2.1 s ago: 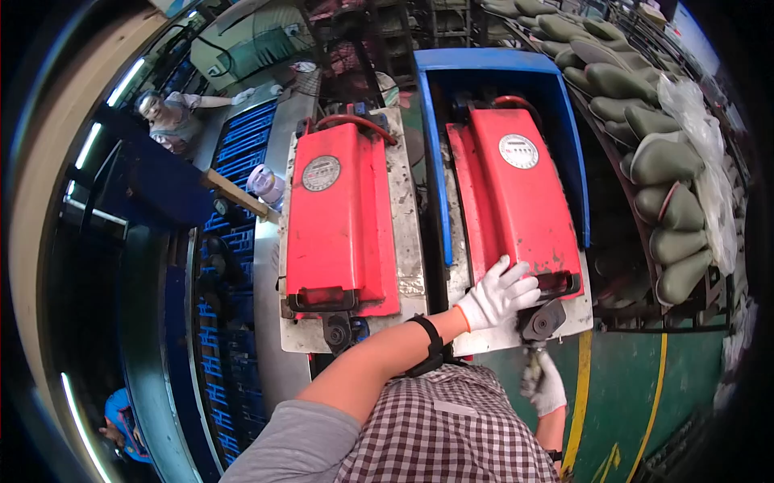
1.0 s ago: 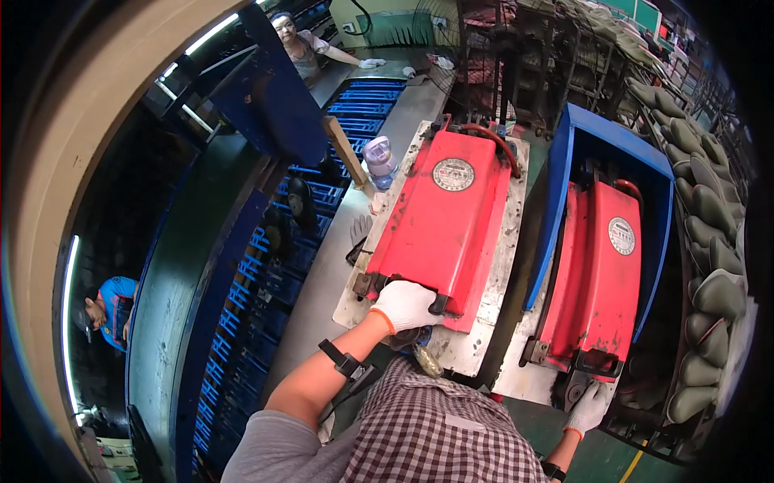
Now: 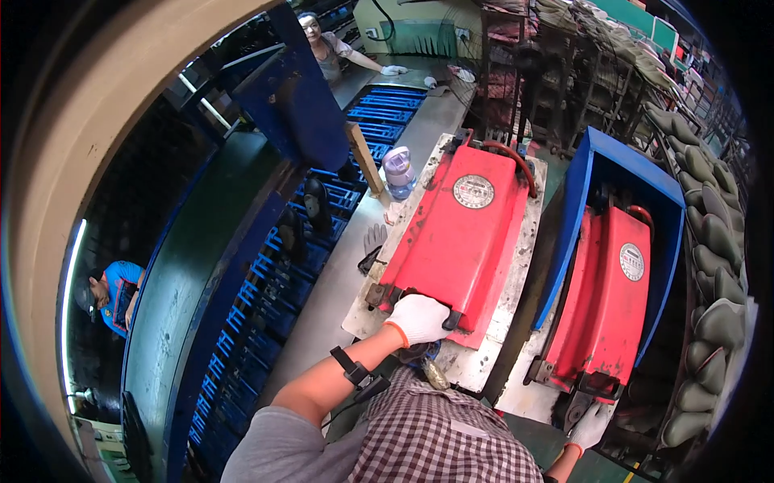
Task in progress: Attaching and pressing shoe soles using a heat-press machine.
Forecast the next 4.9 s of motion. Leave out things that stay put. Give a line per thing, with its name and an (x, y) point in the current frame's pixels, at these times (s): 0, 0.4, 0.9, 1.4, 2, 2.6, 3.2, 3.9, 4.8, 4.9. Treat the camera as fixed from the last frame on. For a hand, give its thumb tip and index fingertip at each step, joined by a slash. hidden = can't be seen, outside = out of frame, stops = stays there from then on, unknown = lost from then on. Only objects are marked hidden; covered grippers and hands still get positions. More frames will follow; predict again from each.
red press lid with round label: (457, 242) (457, 242) (457, 242) (457, 242) (457, 242) (457, 242) (461, 249) (502, 218) (412, 230) (412, 230)
tape-wrapped locking lever: (435, 376) (435, 376) (435, 376) (435, 376) (435, 376) (442, 376) (421, 373) (399, 369) stops
black shoe on green last: hidden hidden hidden hidden hidden hidden hidden (436, 290) (352, 345) (351, 344)
left hand: (450, 331)/(433, 322) (451, 333)/(436, 326) (453, 332)/(439, 325) (454, 331)/(439, 325) (456, 332)/(439, 322) (459, 338)/(438, 322) (459, 335)/(447, 325) (473, 246)/(484, 189) (342, 324)/(355, 282) (344, 326)/(352, 282)
right hand: (599, 403)/(601, 405) (600, 401)/(608, 398) (603, 401)/(610, 400) (604, 399)/(608, 399) (613, 400)/(608, 402) (439, 378)/(441, 374) (386, 374)/(390, 382) (451, 269)/(485, 238) (446, 379)/(421, 350) (446, 378)/(420, 350)

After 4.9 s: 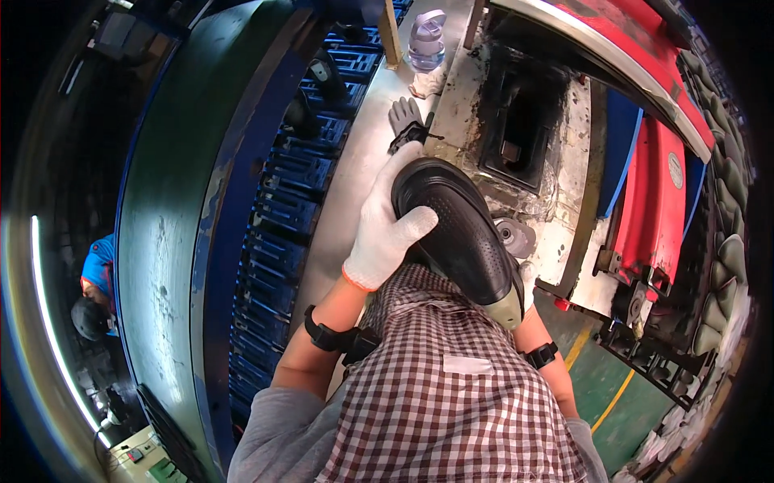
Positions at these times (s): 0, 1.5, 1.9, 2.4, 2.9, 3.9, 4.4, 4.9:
black shoe on green last: (457, 235) (288, 141) stops
black shoe on green last: hidden hidden hidden hidden hidden (249, 259) (341, 242) (527, 115)
left hand: (434, 209)/(417, 150) (295, 174)/(268, 162) (346, 246)/(318, 222) (346, 245)/(311, 222) (346, 244)/(312, 221) (225, 269)/(234, 262) (317, 260)/(333, 233) (448, 54)/outside
right hand: (524, 270)/(480, 238) (496, 228)/(495, 214) (497, 224)/(495, 213) (496, 222)/(496, 212) (494, 222)/(496, 213) (505, 226)/(501, 213) (445, 247)/(448, 213) (508, 127)/(542, 105)

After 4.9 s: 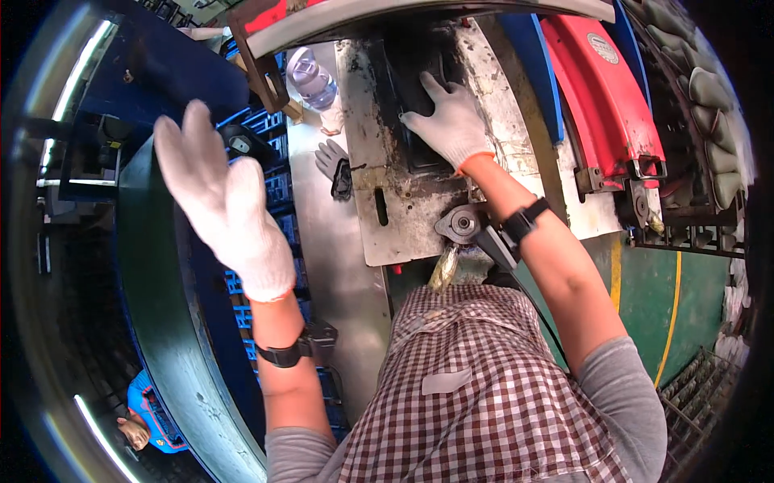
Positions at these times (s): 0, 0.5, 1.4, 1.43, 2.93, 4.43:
red press lid with round label: (363, 12) outside (428, 92) (428, 93) (429, 101) (429, 101)
red press lid with round label: (605, 97) (605, 97) (605, 97) (605, 97) (608, 90) (610, 2)
tape-wrapped locking lever: (654, 217) (654, 217) (654, 217) (654, 217) (635, 236) hidden
tape-wrapped locking lever: (444, 269) (444, 269) (436, 280) (434, 282) (520, 244) (520, 244)
left hand: (247, 151)/(176, 120) outside (479, 191)/(464, 182) (480, 190)/(465, 181) (634, 195)/(644, 178) (554, 140)/(500, 99)
right hand: (411, 121)/(432, 77) (410, 131)/(433, 92) (443, 261)/(419, 262) (439, 256)/(412, 260) (633, 236)/(629, 232) (613, 202)/(570, 180)

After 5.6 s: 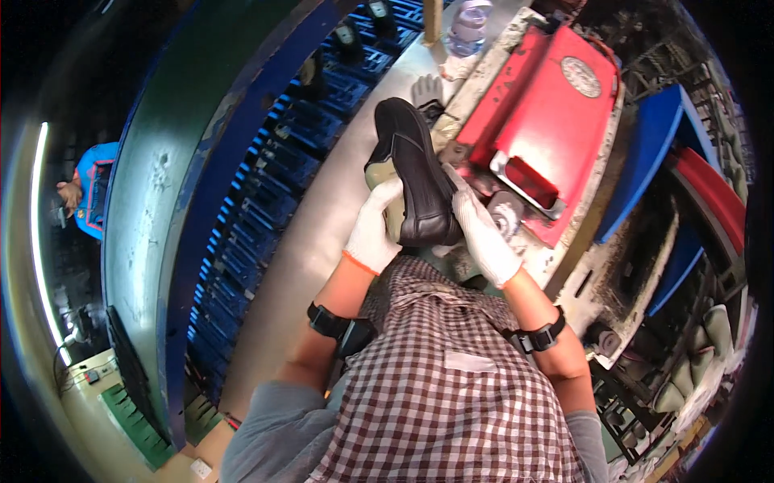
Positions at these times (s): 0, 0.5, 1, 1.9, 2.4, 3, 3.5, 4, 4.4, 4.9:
black shoe on green last: (411, 171) (299, 162) (285, 111) (381, 133) hidden hidden hidden hidden hidden hidden
left hand: (386, 175)/(413, 168) (301, 153)/(299, 153) (294, 124)/(268, 109) (553, 197)/(575, 189) (553, 223)/(563, 208) (549, 218)/(563, 204) (544, 226)/(559, 211) (542, 215)/(559, 200) (542, 228)/(550, 215) (561, 225)/(560, 210)
right hand: (454, 193)/(447, 168) (503, 260)/(507, 236) (508, 264)/(517, 239) (525, 316)/(529, 307) (446, 341)/(441, 339) (429, 296)/(426, 301) (437, 298)/(436, 299) (444, 301)/(442, 296) (480, 331)/(478, 328) (507, 255)/(523, 248)

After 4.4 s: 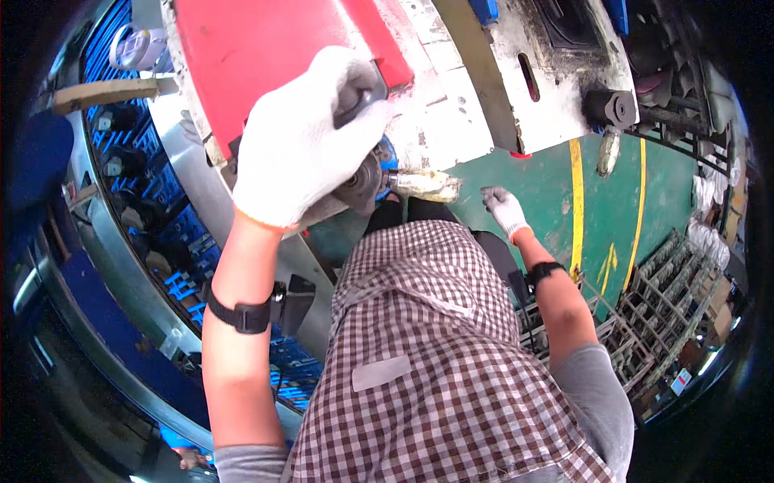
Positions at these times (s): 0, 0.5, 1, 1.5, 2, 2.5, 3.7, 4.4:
black shoe on green last: hidden hidden hidden hidden hidden hidden (249, 317) (247, 280)
left hand: (375, 110)/(362, 84) (393, 72)/(370, 57) (406, 94)/(376, 83) (338, 135)/(329, 103) (226, 254)/(205, 271) (296, 243)/(263, 254) (233, 335)/(242, 320) (268, 338)/(266, 265)
right hand: (485, 198)/(480, 195) (395, 163)/(405, 128) (402, 165)/(405, 127) (399, 154)/(404, 125) (409, 157)/(416, 129) (415, 139)/(415, 120) (472, 124)/(463, 108) (446, 150)/(447, 122)

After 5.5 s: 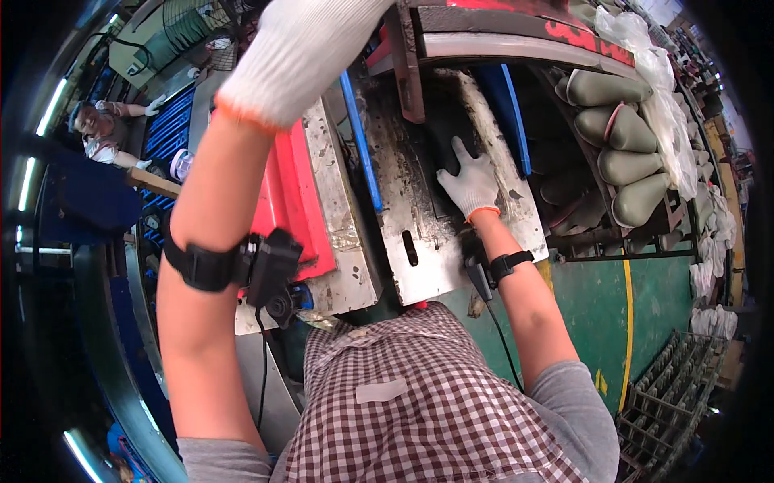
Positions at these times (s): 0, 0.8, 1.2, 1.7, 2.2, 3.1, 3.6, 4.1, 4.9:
red press lid with round label: (508, 30) (466, 113) (447, 136) (450, 130) stops
tape-wrapped locking lever: hidden (481, 294) (502, 296) (516, 274) (499, 292) stops
left hand: outside (500, 195)/(527, 158) (463, 240)/(487, 227) (388, 252)/(401, 231) (302, 271)/(285, 265) (307, 270)/(295, 265) stops
right hand: (444, 173)/(458, 138) (500, 283)/(491, 286) (519, 283)/(498, 292) (504, 273)/(501, 263) (311, 327)/(333, 314) (317, 314)/(334, 299) (320, 311)/(322, 302) (314, 314)/(325, 301) (307, 319)/(319, 304)

